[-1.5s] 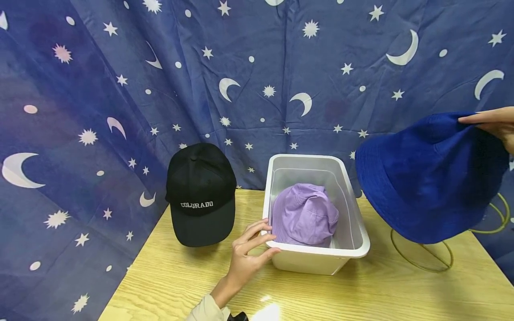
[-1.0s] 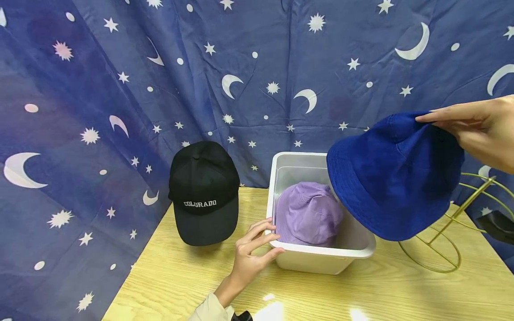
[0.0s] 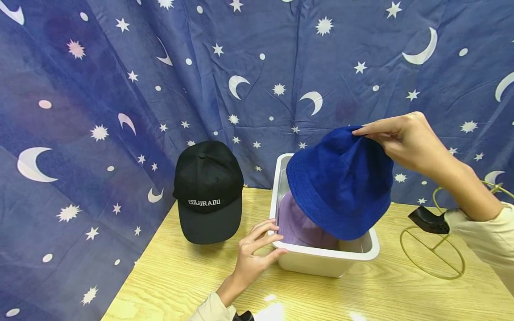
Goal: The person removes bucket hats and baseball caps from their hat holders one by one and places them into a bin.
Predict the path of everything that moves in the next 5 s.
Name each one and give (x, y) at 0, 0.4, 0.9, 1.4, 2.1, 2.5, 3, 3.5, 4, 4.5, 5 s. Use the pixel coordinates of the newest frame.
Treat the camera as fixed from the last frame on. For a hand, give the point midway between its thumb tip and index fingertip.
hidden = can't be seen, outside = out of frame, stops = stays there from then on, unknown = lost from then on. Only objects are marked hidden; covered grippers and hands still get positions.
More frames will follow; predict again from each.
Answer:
blue bucket hat: (341, 182) (331, 183) (321, 183) (321, 195) (322, 205) (319, 211) stops
left hand: (285, 245) (285, 245) (286, 245) (285, 245) (284, 245) (285, 245) (275, 232) (251, 206) (240, 190) (225, 171) (211, 159)
right hand: (364, 132) (351, 134) (340, 135) (342, 150) (334, 166) (322, 179) (327, 185) (350, 211) (359, 225) stops

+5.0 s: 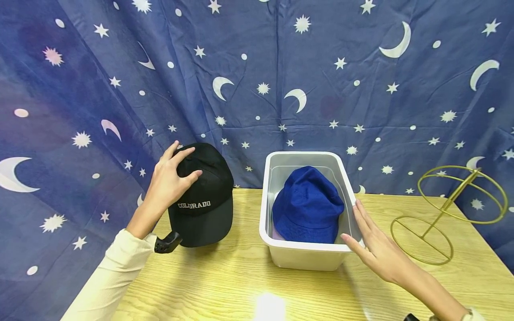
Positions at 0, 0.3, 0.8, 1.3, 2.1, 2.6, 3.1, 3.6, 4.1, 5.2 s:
black COLORADO baseball cap: (202, 194) (202, 194) (201, 192) (198, 188) (206, 171) (232, 165) (247, 163) (262, 160) (289, 164) (312, 178)
left hand: (197, 161) (197, 161) (189, 155) (178, 145) (182, 123) (209, 113) (224, 111) (240, 105) (271, 108) (306, 129)

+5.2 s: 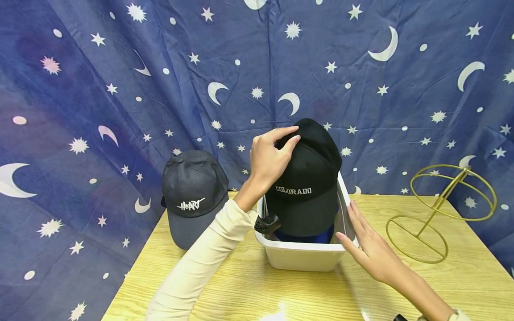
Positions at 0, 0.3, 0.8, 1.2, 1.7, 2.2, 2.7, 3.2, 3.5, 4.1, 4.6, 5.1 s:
black COLORADO baseball cap: (304, 178) (304, 181) (302, 190) (301, 196) (301, 199) stops
left hand: (297, 131) (299, 135) (303, 144) (303, 151) (302, 161) (298, 180) (295, 182) (288, 179) (279, 177) (258, 175) (243, 171) (224, 169)

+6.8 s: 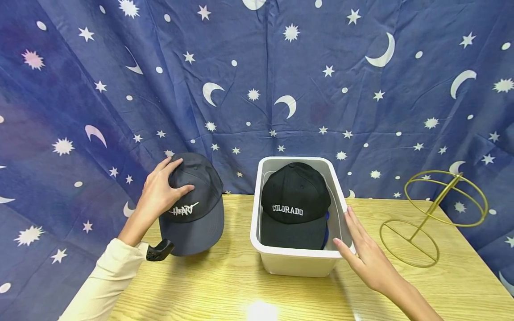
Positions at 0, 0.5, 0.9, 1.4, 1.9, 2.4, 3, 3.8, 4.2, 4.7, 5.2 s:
grey HEART baseball cap: (192, 204) (193, 203) (192, 202) (191, 197) (195, 193) (200, 189) (206, 187) (224, 182) (235, 180) (249, 178) (268, 176)
left hand: (186, 173) (184, 171) (181, 169) (178, 161) (177, 156) (181, 150) (187, 144) (205, 135) (217, 133) (233, 131) (253, 129)

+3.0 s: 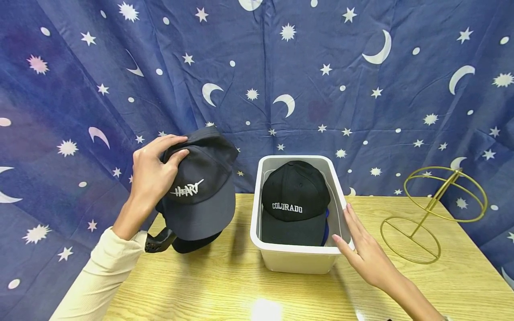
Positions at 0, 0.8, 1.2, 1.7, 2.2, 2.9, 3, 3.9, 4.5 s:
grey HEART baseball cap: (201, 184) (218, 179) (229, 177) (243, 175) (262, 173) (285, 180) (287, 181) (298, 189) (297, 194)
left hand: (186, 144) (203, 135) (215, 133) (231, 130) (250, 128) (278, 136) (280, 137) (293, 150) (293, 157)

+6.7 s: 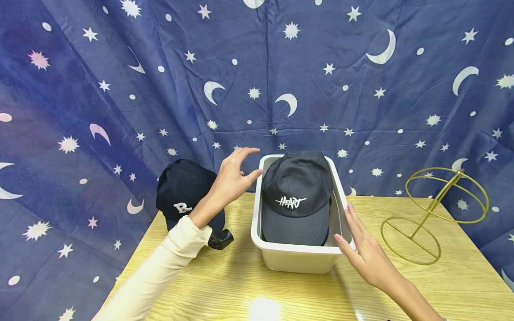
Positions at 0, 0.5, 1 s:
left hand: (260, 160) (243, 160) (227, 161)

